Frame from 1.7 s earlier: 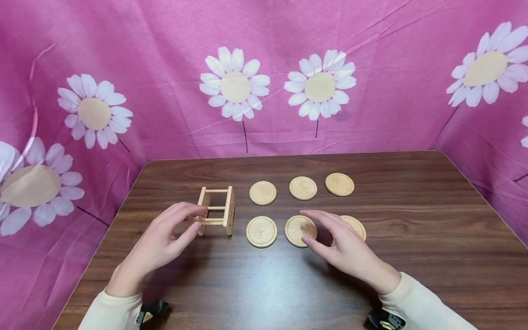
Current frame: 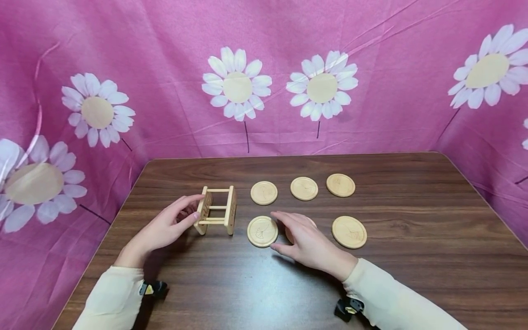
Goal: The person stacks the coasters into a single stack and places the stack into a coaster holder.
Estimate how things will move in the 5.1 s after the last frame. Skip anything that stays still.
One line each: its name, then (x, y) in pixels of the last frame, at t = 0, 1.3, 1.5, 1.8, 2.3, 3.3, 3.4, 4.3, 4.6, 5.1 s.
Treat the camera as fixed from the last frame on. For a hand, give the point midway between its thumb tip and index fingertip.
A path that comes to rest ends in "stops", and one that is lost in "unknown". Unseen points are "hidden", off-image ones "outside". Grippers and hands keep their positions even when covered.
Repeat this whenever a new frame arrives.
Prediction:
round wooden coaster: (262, 232) (261, 231) (261, 231) (262, 232) (266, 232) (287, 230) (292, 230) (301, 229) stops
right hand: (277, 232) (269, 232) (270, 232) (270, 232) (274, 233) (296, 232) (300, 231) (310, 231) stops

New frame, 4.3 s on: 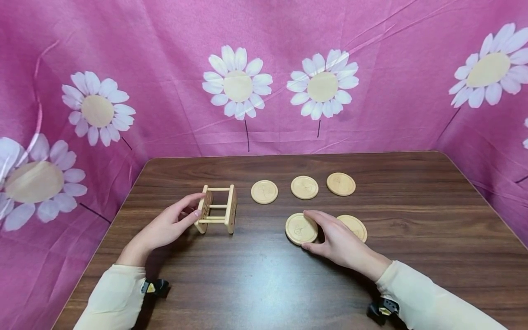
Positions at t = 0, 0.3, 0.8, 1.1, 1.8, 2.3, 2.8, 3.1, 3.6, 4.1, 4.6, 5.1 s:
right hand: (311, 230) (310, 230) (309, 230) (311, 230) (310, 229) (310, 230) (308, 222) (306, 218) (297, 210) (288, 205) (283, 199) (279, 194)

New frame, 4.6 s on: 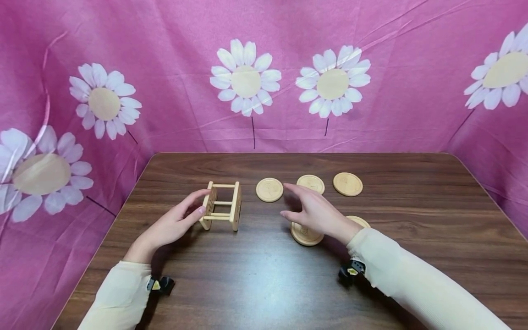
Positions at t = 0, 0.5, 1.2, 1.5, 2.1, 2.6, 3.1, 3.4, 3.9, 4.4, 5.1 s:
round wooden coaster: (269, 190) (269, 190) (269, 190) (269, 190) (269, 190) (269, 190) (270, 190) (270, 189) (270, 190) (276, 188) (286, 197)
right hand: (289, 198) (285, 193) (282, 190) stops

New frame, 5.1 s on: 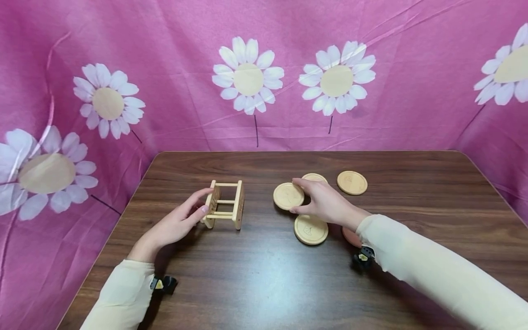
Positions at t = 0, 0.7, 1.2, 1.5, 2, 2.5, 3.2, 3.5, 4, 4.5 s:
round wooden coaster: (289, 196) (299, 205) (306, 212) (310, 217) (312, 224) stops
right hand: (298, 195) (309, 204) (317, 214) (321, 219) (323, 226) (323, 228) (332, 208) (333, 202) (332, 196) (329, 190)

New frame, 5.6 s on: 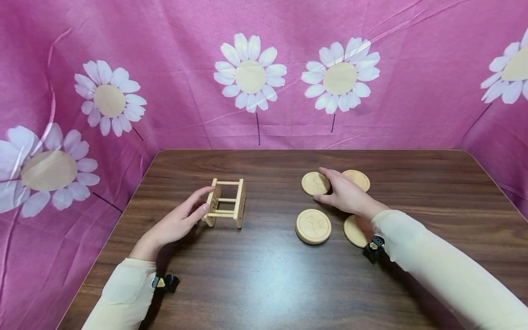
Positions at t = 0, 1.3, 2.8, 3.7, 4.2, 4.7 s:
round wooden coaster: (316, 183) (317, 186) (324, 193) (321, 205) (319, 214) (318, 219)
right hand: (324, 182) (325, 186) (333, 193) (331, 206) (327, 215) (326, 220)

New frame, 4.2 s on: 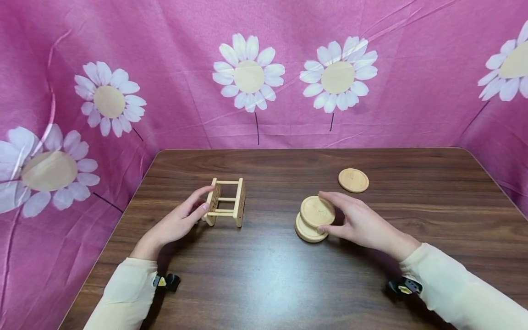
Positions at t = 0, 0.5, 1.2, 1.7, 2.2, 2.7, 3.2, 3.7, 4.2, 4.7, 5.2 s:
round wooden coaster: (318, 212) (316, 217) (315, 221) stops
right hand: (326, 213) (324, 218) (323, 223) (323, 223) (334, 211) (343, 206) (346, 200) (351, 197) (358, 193) (366, 185) (368, 182)

